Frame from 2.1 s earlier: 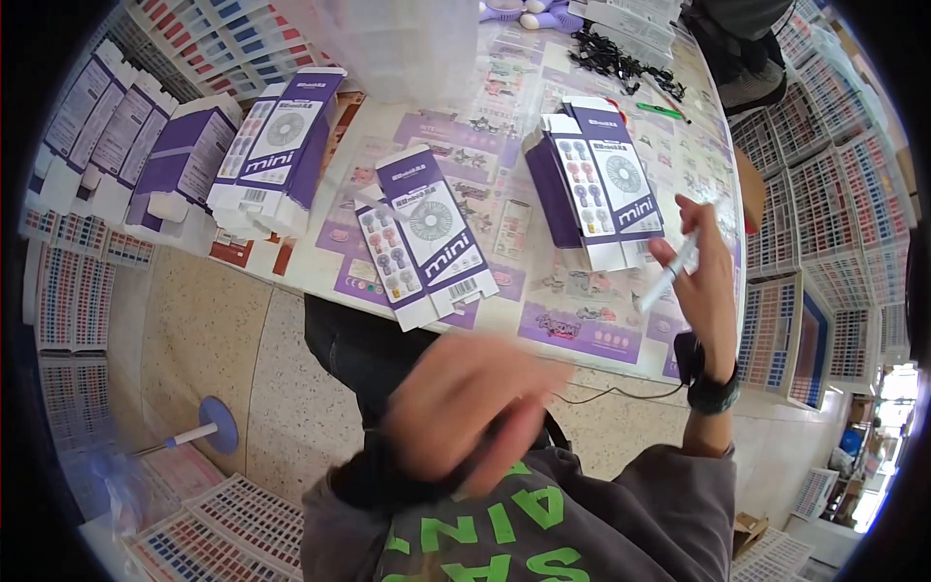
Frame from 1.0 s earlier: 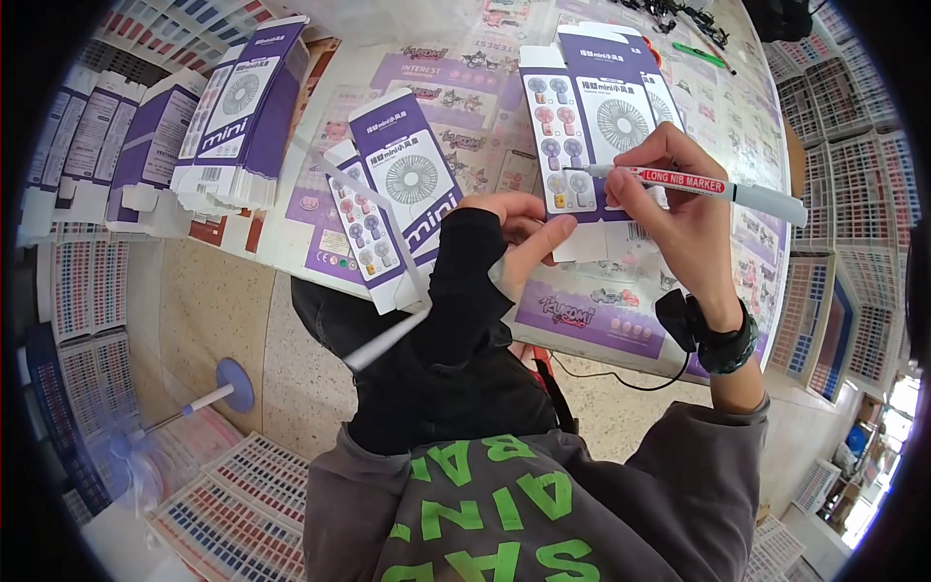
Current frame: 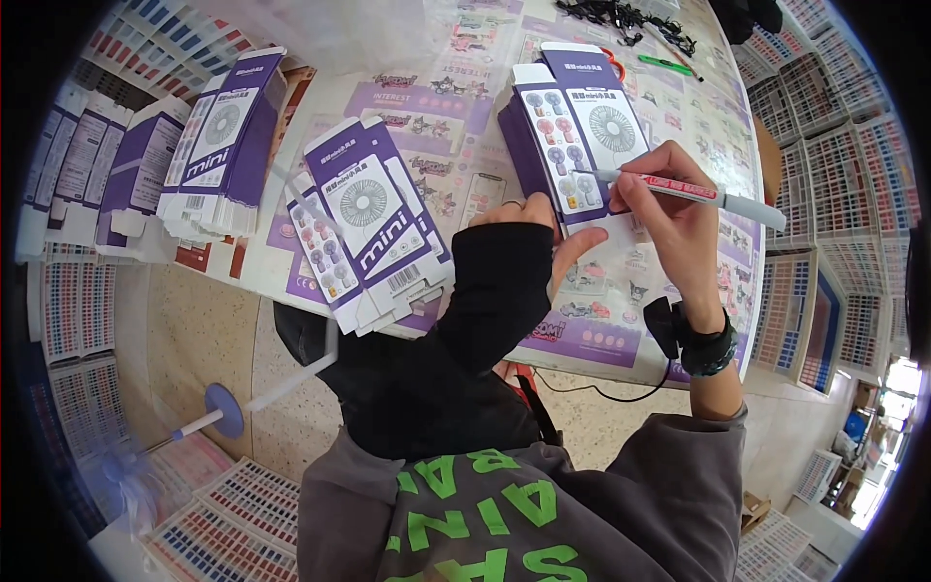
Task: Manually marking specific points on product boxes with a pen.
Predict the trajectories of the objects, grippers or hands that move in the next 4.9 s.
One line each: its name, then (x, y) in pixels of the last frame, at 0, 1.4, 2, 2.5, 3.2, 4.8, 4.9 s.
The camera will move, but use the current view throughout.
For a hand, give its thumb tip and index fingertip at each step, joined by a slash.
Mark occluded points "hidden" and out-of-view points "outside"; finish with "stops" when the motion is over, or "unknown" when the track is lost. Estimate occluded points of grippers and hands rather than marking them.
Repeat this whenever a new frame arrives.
long nib marker pen: (689, 194) (755, 242) (647, 200) (653, 180) (665, 266) hidden hidden
stack of flat purple fan boxes: (577, 143) (577, 143) (577, 143) (579, 150) (578, 207) (237, 407) (238, 406)
tall stack of flat purple fan boxes: (221, 145) (221, 145) (221, 145) (221, 145) (221, 145) (249, 127) (251, 125)
flat purple mini fan box: (588, 138) (536, 161) (358, 222) stops
left hand: (581, 233)/(540, 239) (481, 247)/(471, 265) (331, 308)/(323, 317) (539, 186)/(530, 178) (579, 265)/(560, 211) (262, 465)/(254, 403) (263, 464)/(256, 403)
right hand: (626, 177)/(629, 179) (701, 170)/(688, 151) (608, 199)/(651, 120) (623, 167)/(631, 126) (632, 255)/(646, 199) (268, 236)/(256, 235) (276, 238)/(265, 236)

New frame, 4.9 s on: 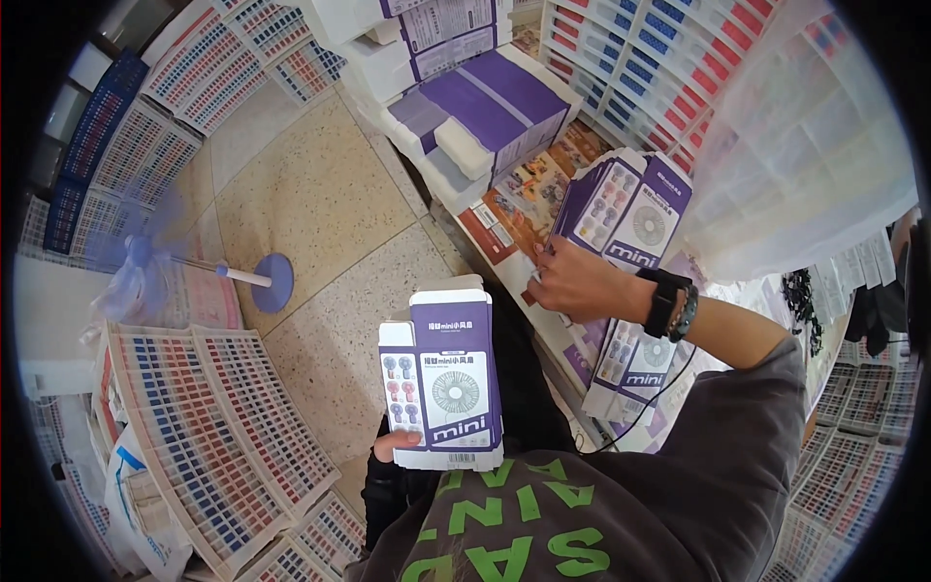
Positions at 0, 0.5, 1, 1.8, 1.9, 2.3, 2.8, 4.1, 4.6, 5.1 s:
long nib marker pen: hidden hidden (632, 353) (655, 332) (652, 335) (645, 327) (639, 314) (648, 320) (665, 330) (779, 468)
stack of flat purple fan boxes: (442, 387) (510, 307) (570, 261) (575, 254) stops
tall stack of flat purple fan boxes: (628, 218) (663, 253) (680, 258) stops
flat purple mini fan box: hidden hidden hidden (589, 261) (589, 261) (589, 261) (589, 261) (589, 261) (586, 267) (682, 394)
left hand: (416, 438)/(420, 374) (481, 361)/(495, 321) (561, 300)/(543, 266) (575, 329)/(551, 329) (574, 329)/(551, 334) (573, 331)/(545, 347) (575, 329)/(550, 347) (569, 314)/(539, 315) (561, 321)/(540, 336) (622, 426)/(610, 428)
right hand: (566, 296)/(560, 287) (630, 355)/(632, 342) (655, 368)/(655, 347) (607, 319)/(610, 316) (603, 322)/(607, 318) (602, 312)/(605, 310) (594, 296)/(599, 295) (610, 304)/(613, 294) (619, 312)/(619, 306) (782, 463)/(784, 441)

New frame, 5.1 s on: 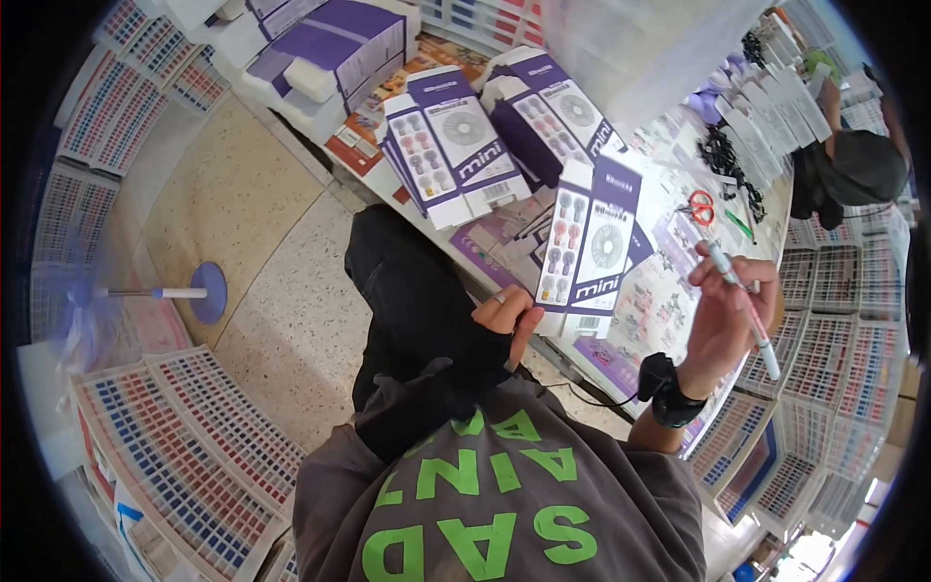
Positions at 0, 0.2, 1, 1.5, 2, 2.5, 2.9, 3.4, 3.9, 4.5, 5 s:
long nib marker pen: (743, 306) (691, 266) (518, 192) (704, 243) (643, 255) (519, 184) (579, 167) (754, 334) (528, 184) (548, 180) (724, 337)
flat purple mini fan box: (454, 145) (454, 145) (454, 145) (459, 176) (582, 248) (582, 248) hidden hidden hidden hidden hidden
flat purple mini fan box: hidden hidden hidden hidden (458, 144) (458, 144) (451, 146) (626, 274) (591, 235) hidden hidden
flat purple mini fan box: hidden hidden hidden hidden hidden hidden hidden (455, 144) (455, 144) (452, 148) (645, 286)
left hand: (540, 308)/(526, 312) (544, 278)/(528, 281) (457, 215)/(426, 198) (446, 287)/(431, 290) (507, 240)/(472, 224) (454, 213)/(436, 220) (450, 216)/(435, 224) (548, 308)/(533, 305) (449, 216)/(423, 218) (451, 221)/(438, 235) (554, 316)/(544, 305)
right hand: (744, 295)/(738, 272) (687, 257)/(679, 244) (472, 183)/(475, 181) (684, 216)/(678, 204) (604, 229)/(603, 217) (471, 180)/(470, 175) (545, 145)/(534, 143) (752, 318)/(747, 293) (477, 180)/(475, 172) (498, 166)/(494, 165) (723, 325)/(714, 300)

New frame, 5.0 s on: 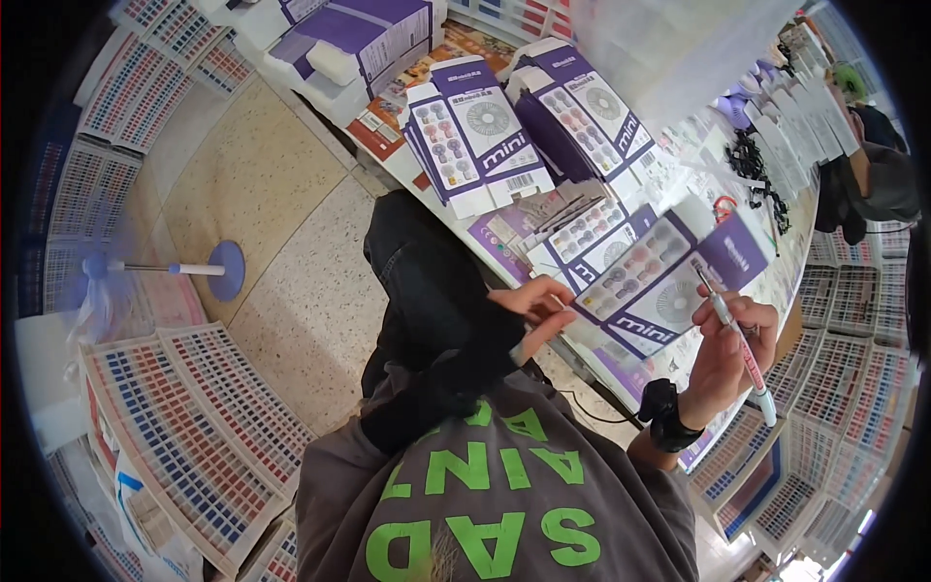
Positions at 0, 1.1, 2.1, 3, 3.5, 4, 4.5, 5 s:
long nib marker pen: (739, 346) (541, 179) (607, 219) (635, 138) (727, 295) (546, 170) (550, 163) (766, 322)
flat purple mini fan box: (662, 288) (599, 224) hidden hidden hidden hidden hidden hidden
flat purple mini fan box: hidden hidden (479, 131) (473, 137) (623, 280) (615, 255) stops
flat purple mini fan box: hidden hidden hidden hidden (477, 136) (477, 136) (472, 134) (532, 215)
left hand: (567, 312)/(557, 301) (478, 210)/(440, 177) (476, 207)/(442, 191) (466, 214)/(451, 209) (554, 288)/(546, 284) (478, 219)/(455, 227) (471, 213)/(454, 229) (501, 318)/(492, 316)
right hand: (739, 334)/(731, 307) (491, 171)/(493, 169) (565, 192)/(563, 182) (628, 130)/(620, 127) (723, 279)/(720, 271) (488, 162)/(489, 167) (504, 150)/(505, 159) (776, 312)/(760, 298)

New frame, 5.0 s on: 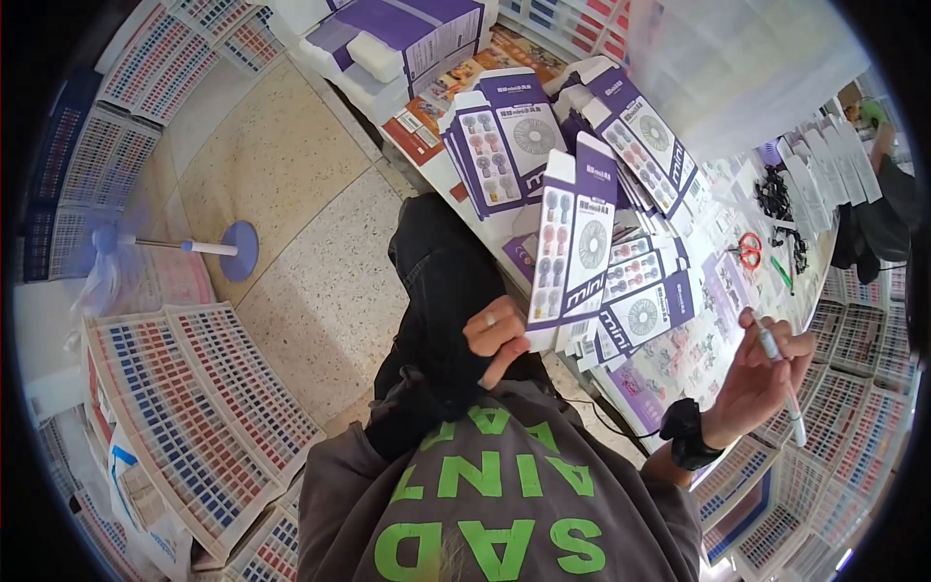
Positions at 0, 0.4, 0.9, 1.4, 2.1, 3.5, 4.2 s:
long nib marker pen: (781, 377) (778, 388) (588, 196) (575, 199) (792, 328) (606, 208) (662, 199)
flat purple mini fan box: (573, 244) (647, 300) (632, 262) (632, 262) hidden hidden hidden
flat purple mini fan box: (514, 147) (514, 147) (514, 147) (514, 147) (639, 315) (602, 280) (602, 280)
left hand: (529, 341)/(520, 339) (563, 319)/(555, 307) (505, 251)/(482, 259) (502, 230)/(482, 248) (573, 323)/(562, 318) (492, 229)/(482, 243) (493, 238)/(488, 250)
right hand: (792, 369)/(779, 352) (797, 417)/(786, 384) (538, 182)/(538, 182) (532, 186)/(536, 184) (781, 298)/(778, 292) (546, 195)/(551, 186) (625, 171)/(612, 160)

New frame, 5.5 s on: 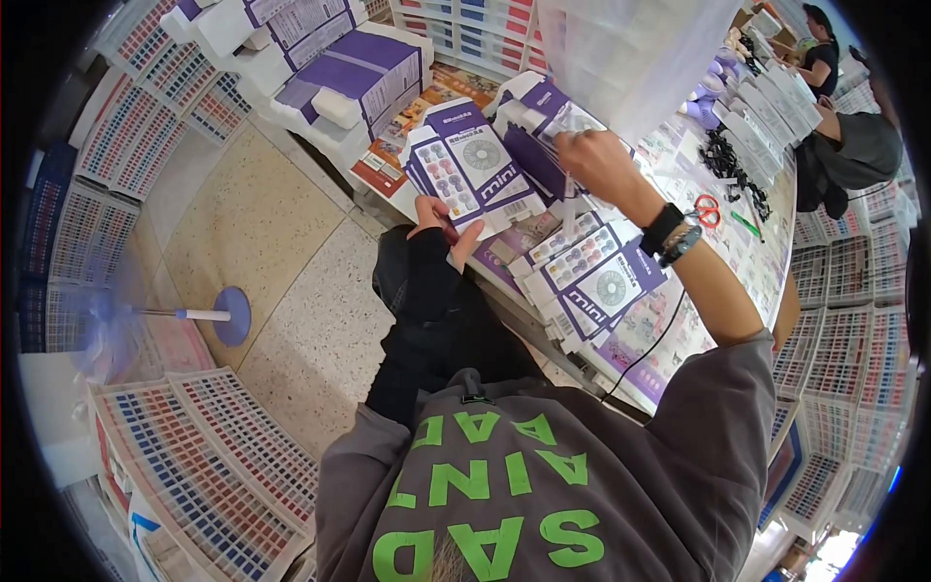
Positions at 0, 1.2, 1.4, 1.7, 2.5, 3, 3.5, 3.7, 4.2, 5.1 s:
long nib marker pen: (570, 140) (524, 201) (534, 207) (527, 204) (550, 191) (542, 189) (537, 192) (541, 202) (632, 180) (656, 176)
flat purple mini fan box: (471, 163) (476, 185) (473, 187) (472, 187) (607, 293) (607, 293) (607, 293) (607, 293) (607, 293) hidden
flat purple mini fan box: hidden hidden hidden hidden (467, 165) (467, 165) (467, 165) (467, 165) (464, 172) (597, 315)
left hand: (475, 223)/(447, 214) (466, 238)/(461, 246) (465, 238)/(459, 248) (462, 236)/(456, 245) (518, 263)/(503, 251) (488, 238)/(468, 252) (487, 239)/(469, 254) (486, 241)/(469, 254) (473, 249)/(459, 260) (508, 344)/(511, 328)
right hand: (564, 154)/(568, 147) (478, 195)/(479, 188) (480, 213)/(483, 205) (481, 204)/(484, 200) (502, 191)/(504, 182) (488, 197)/(490, 192) (487, 197)/(489, 192) (485, 200)/(485, 192) (589, 149)/(582, 132) (615, 170)/(614, 173)

